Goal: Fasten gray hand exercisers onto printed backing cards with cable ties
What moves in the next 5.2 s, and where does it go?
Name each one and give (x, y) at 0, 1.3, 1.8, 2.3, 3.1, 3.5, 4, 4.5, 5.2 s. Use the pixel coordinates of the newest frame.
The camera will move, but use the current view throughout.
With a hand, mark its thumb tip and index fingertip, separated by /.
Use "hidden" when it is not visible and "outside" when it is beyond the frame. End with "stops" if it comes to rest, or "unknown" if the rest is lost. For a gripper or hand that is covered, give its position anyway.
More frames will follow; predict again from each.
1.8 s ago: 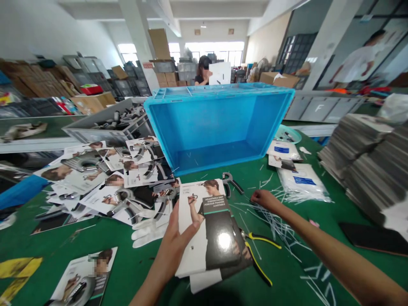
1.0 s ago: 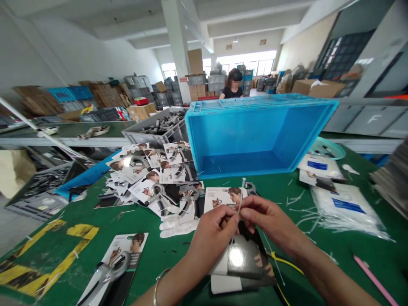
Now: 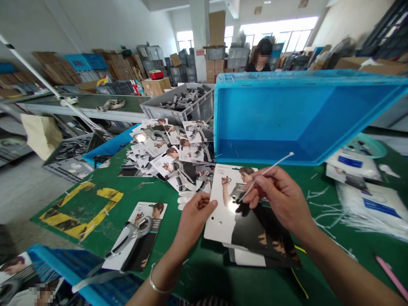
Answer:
printed backing card: (245, 212) (218, 219) (217, 218) (215, 216) (244, 208) (244, 208) (242, 212) (236, 216) (245, 229)
white cable tie: (265, 173) (216, 204) hidden hidden hidden hidden hidden hidden hidden
white cable tie: hidden hidden hidden hidden hidden (293, 181) (247, 185) hidden hidden
left hand: (217, 202)/(214, 202) (203, 224)/(204, 224) unknown
right hand: (258, 177)/(256, 177) (222, 199)/(219, 202) (222, 203)/(215, 207) (217, 205)/(216, 207) (296, 207)/(297, 209) (303, 185)/(300, 185) (259, 186)/(254, 184) (234, 192)/(231, 194) (227, 202)/(225, 203)

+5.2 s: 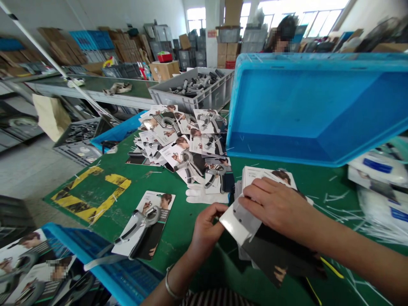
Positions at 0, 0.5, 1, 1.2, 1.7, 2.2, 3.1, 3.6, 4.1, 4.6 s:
printed backing card: (268, 234) (261, 208) (260, 212) (262, 214) (257, 214) (277, 212) (293, 228) stops
gray hand exerciser: (292, 182) (292, 182) (292, 182) (292, 182) (292, 182) (292, 182) (267, 195) (261, 214) (258, 215) (270, 212)
white cable tie: hidden hidden hidden hidden hidden (265, 229) (272, 240) (272, 240) (272, 240) hidden
left hand: (230, 215)/(230, 213) (223, 211)/(224, 211) (227, 202)/(231, 195) (231, 203)/(230, 193) (213, 194)/(216, 185) (235, 202)/(229, 190) (252, 190)/(254, 177) (249, 188)/(259, 190) (245, 236)/(237, 212) (266, 188)/(274, 186)
right hand: (247, 202)/(244, 202) (241, 183)/(241, 185) (238, 185)/(237, 185) (240, 185)/(237, 185) (232, 197)/(230, 198) (306, 175)/(299, 171) (290, 203)/(293, 207) (290, 243)/(284, 224) (290, 236)/(283, 229) (293, 243)/(288, 241)

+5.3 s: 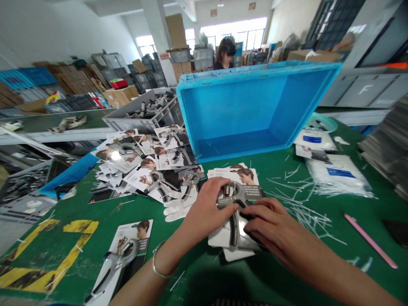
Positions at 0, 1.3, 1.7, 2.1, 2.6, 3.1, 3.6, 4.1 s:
gray hand exerciser: (235, 204) hidden hidden (244, 198) (238, 200) (243, 199) (246, 203) (245, 202)

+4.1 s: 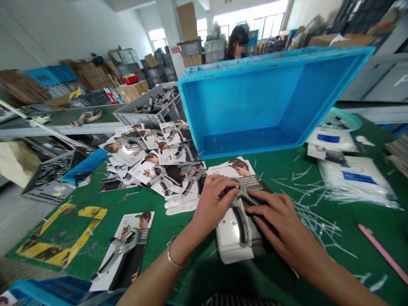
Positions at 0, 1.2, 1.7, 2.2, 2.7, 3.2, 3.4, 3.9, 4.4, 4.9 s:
gray hand exerciser: (241, 204) (239, 201) (239, 202) (235, 188) (234, 197) (231, 198) (230, 198) (239, 199) (233, 196) (232, 197)
white cable tie: hidden hidden hidden hidden hidden (211, 218) (221, 217) (236, 214) (227, 219) (226, 220)
left hand: (238, 190)/(242, 187) (237, 190)/(241, 188) (237, 192)/(241, 190) (252, 222)/(256, 225) (225, 229)/(226, 225) (210, 222)/(214, 220) (216, 217)/(218, 219) (229, 220)/(229, 215) (231, 222)/(232, 214) (219, 224)/(229, 218)
right hand: (260, 219)/(247, 213) (240, 198)/(245, 207) (242, 192)/(242, 199) (243, 189)/(234, 178) (245, 224)/(243, 225) (239, 222)/(236, 229) (235, 219)/(229, 222) (246, 216)/(251, 220) (238, 219)/(243, 225) (238, 223)/(234, 221)

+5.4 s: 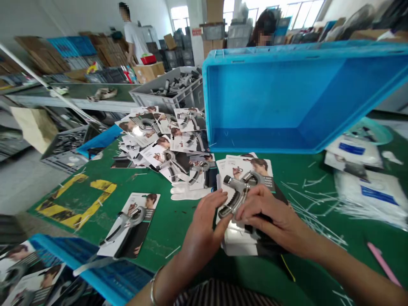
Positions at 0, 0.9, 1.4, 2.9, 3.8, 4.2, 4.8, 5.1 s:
printed backing card: (245, 200) (239, 207) (229, 186) (238, 205) (132, 215) (97, 242) outside hidden
gray hand exerciser: (241, 190) (235, 203) (229, 185) (232, 200) (130, 215) (97, 243) outside hidden
yellow-handled cutters: (288, 268) (286, 233) (283, 205) (238, 196) hidden hidden outside outside
hand exerciser on backing card: (130, 224) (130, 224) (130, 224) (130, 224) hidden hidden outside hidden
left hand: (231, 219)/(231, 202) (220, 209)/(218, 185) (219, 187)/(214, 176) (225, 188)/(227, 179) (118, 213)/(123, 205) unknown

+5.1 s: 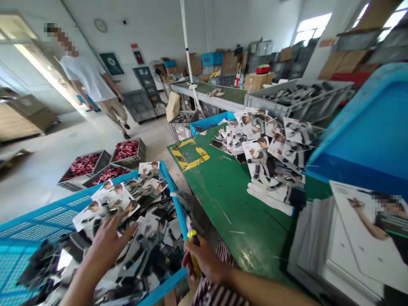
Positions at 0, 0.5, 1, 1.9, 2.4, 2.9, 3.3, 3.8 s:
yellow-handled cutters: (193, 241) (298, 304) outside hidden hidden hidden hidden hidden
large blue plastic bin: (367, 136) (367, 136) (367, 136) outside outside outside outside hidden
left hand: (142, 221)/(136, 211) (301, 220)/(299, 217) unknown
right hand: (185, 237)/(187, 246) (287, 304)/(286, 303) outside outside outside/(401, 211) outside outside/(406, 198) outside

